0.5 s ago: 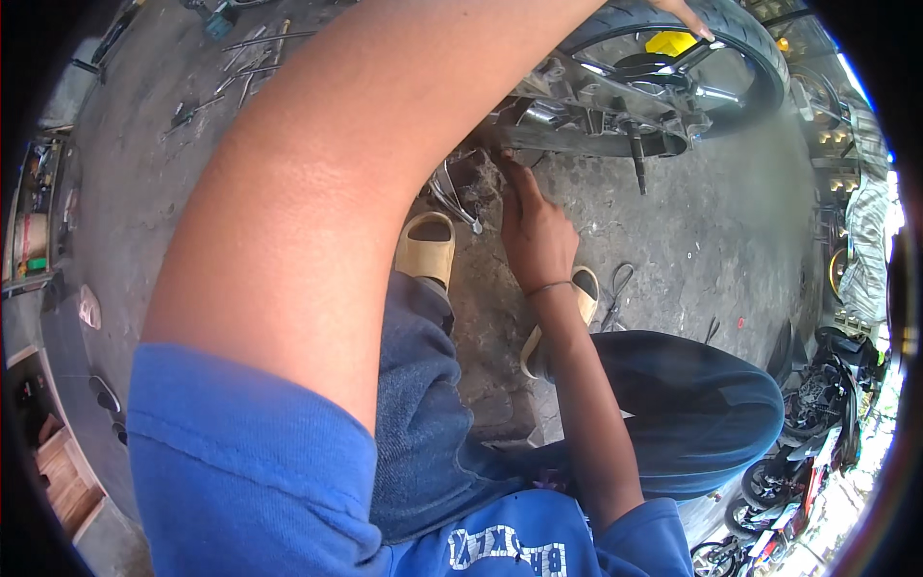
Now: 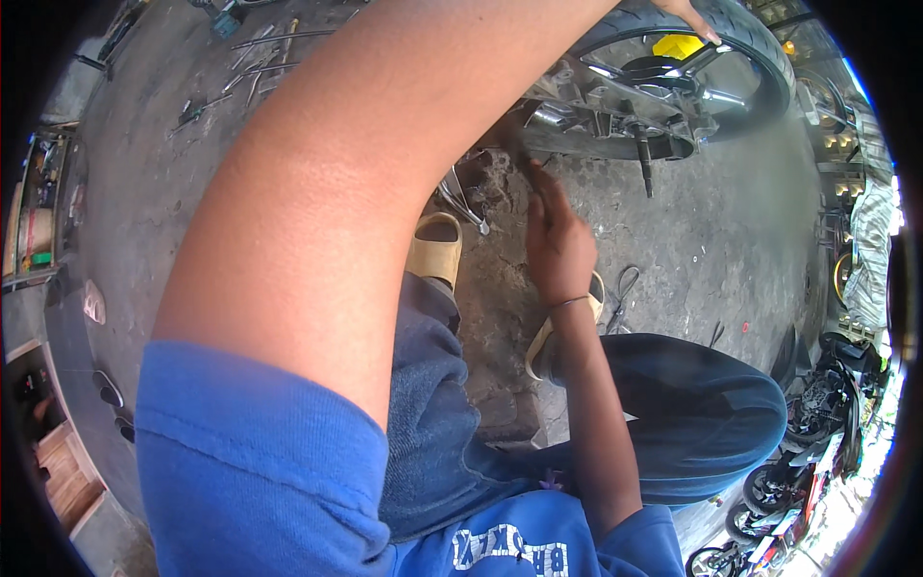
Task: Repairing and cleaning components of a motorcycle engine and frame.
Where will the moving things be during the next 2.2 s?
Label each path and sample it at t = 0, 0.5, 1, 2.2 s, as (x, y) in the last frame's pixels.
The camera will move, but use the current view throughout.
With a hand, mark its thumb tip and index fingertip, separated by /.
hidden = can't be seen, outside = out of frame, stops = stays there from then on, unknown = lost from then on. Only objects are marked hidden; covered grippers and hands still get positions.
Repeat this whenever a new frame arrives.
dark cleaning brush: (524, 159) (531, 179) (567, 174) (594, 163)
right hand: (529, 207)/(525, 171) (551, 212)/(544, 177) (576, 213)/(569, 180) (594, 204)/(594, 173)

